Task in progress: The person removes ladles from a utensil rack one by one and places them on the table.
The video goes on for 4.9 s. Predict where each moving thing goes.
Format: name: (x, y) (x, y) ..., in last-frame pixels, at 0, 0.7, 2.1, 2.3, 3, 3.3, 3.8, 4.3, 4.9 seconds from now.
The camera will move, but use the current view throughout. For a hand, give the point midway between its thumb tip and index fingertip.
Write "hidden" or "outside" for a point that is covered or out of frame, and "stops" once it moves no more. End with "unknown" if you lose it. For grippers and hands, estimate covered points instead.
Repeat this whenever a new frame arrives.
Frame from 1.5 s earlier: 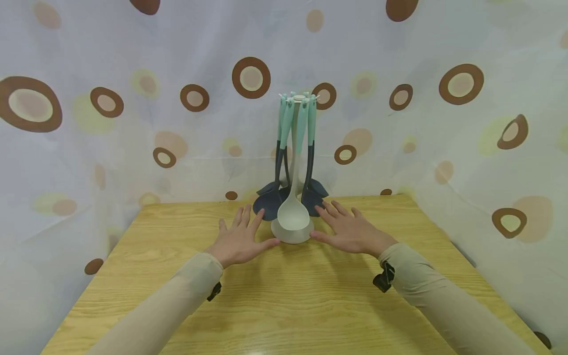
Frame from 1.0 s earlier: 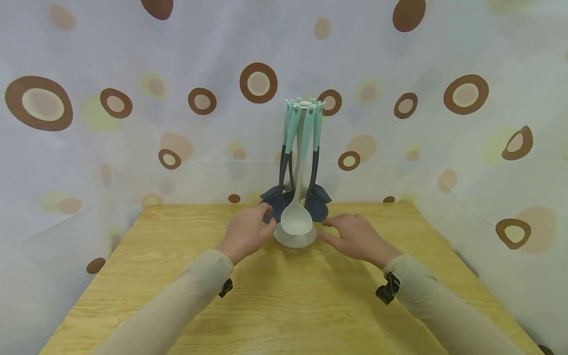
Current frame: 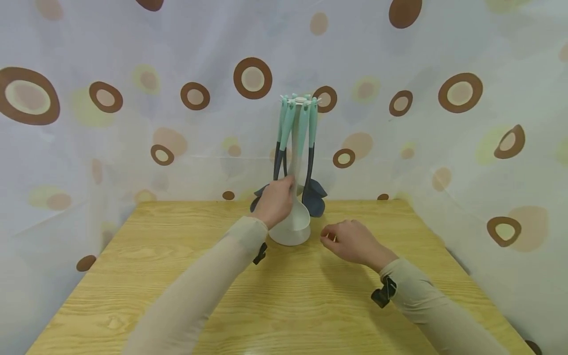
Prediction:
white utensil rack: (295, 173) (296, 173) (295, 180) (291, 182) (286, 185) stops
dark ladle with mint handle: (311, 162) (311, 161) (310, 165) (307, 165) (303, 172) stops
dark spoon with mint handle: (310, 156) (310, 154) (314, 156) (310, 158) (311, 163) (304, 167) stops
white ladle with mint handle: (297, 170) (297, 169) (298, 172) (295, 174) (287, 178) stops
left hand: (300, 186) (299, 174) (299, 179) (296, 182) (293, 188) (292, 188) stops
right hand: (326, 237) (329, 242) (334, 246) (332, 245) (328, 246) (327, 244) (322, 222) (306, 197) (306, 200)

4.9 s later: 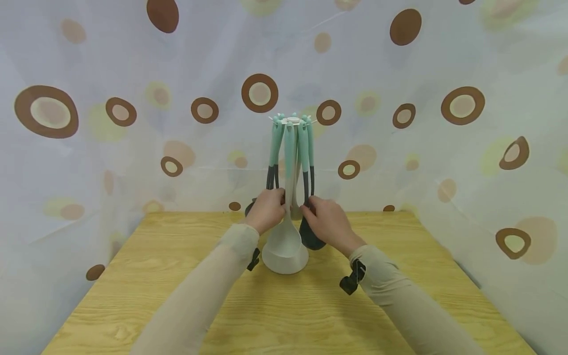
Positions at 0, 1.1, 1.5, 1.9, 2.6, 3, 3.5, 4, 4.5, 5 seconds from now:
dark ladle with mint handle: (306, 184) (342, 191) (361, 206) (378, 223) (392, 247) (390, 261) (385, 264) (387, 266) (400, 261) (407, 259)
right hand: (311, 209) (344, 216) (362, 220) (375, 228) (389, 244) (392, 255) (383, 254) (389, 268) (405, 265) (413, 261)

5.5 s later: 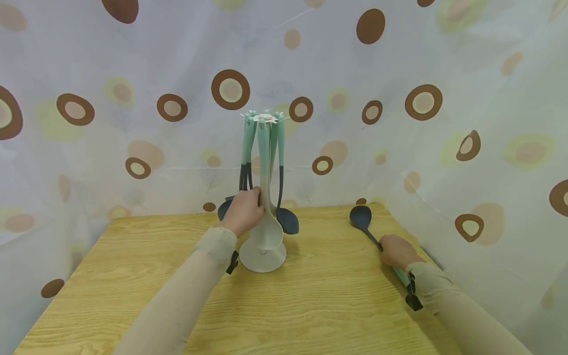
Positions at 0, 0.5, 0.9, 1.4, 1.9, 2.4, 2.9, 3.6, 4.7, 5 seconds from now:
dark spoon with mint handle: (281, 177) (281, 177) (281, 177) (281, 177) (281, 177) (281, 176) (288, 175) (318, 178) (338, 237) (341, 241)
right hand: (387, 249) (382, 246) (348, 233) (308, 220) (288, 202) (284, 202) (290, 201) (317, 201) (337, 234) (340, 238)

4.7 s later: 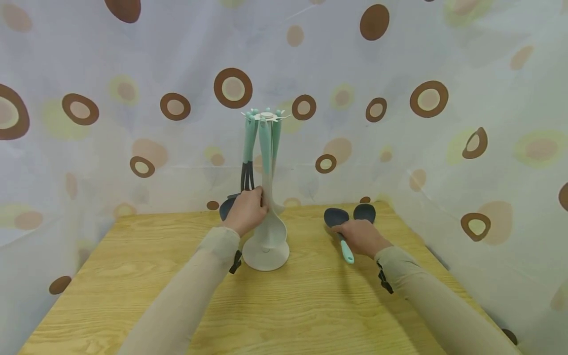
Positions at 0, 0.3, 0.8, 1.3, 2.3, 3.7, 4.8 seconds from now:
dark spoon with mint handle: (341, 236) (344, 240) (341, 260) (340, 261) (351, 253) (358, 248) (357, 248)
right hand: (340, 233) (343, 237) (343, 247) (340, 254) (351, 251) (354, 242) (291, 207)

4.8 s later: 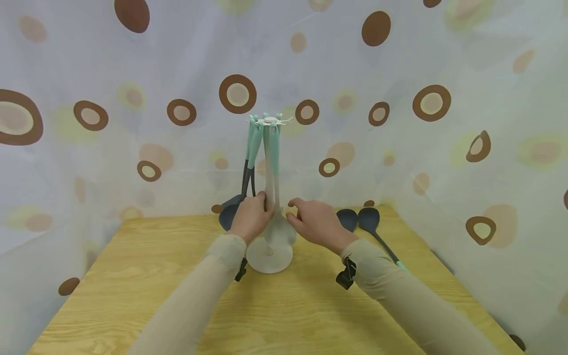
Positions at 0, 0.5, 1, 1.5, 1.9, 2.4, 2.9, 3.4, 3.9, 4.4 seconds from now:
white ladle with mint handle: (276, 185) (277, 186) (278, 186) (284, 187) (302, 212) (323, 237) (326, 242) (330, 242) (335, 243) (336, 246)
right hand: (295, 210) (285, 206) (286, 206) (293, 207) (311, 221) (323, 233) (328, 236) (332, 239) stops

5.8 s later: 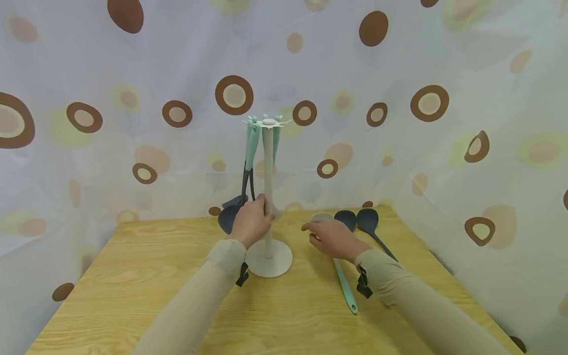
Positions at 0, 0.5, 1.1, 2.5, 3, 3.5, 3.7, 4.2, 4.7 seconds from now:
white spoon with mint handle: (272, 173) (272, 173) (277, 176) (285, 173) (294, 170) (298, 187) (303, 206) (302, 226) (301, 238)
right hand: (312, 230) (292, 207) (283, 187) (288, 182) (296, 181) (304, 195) (307, 209) (309, 225) (307, 235)

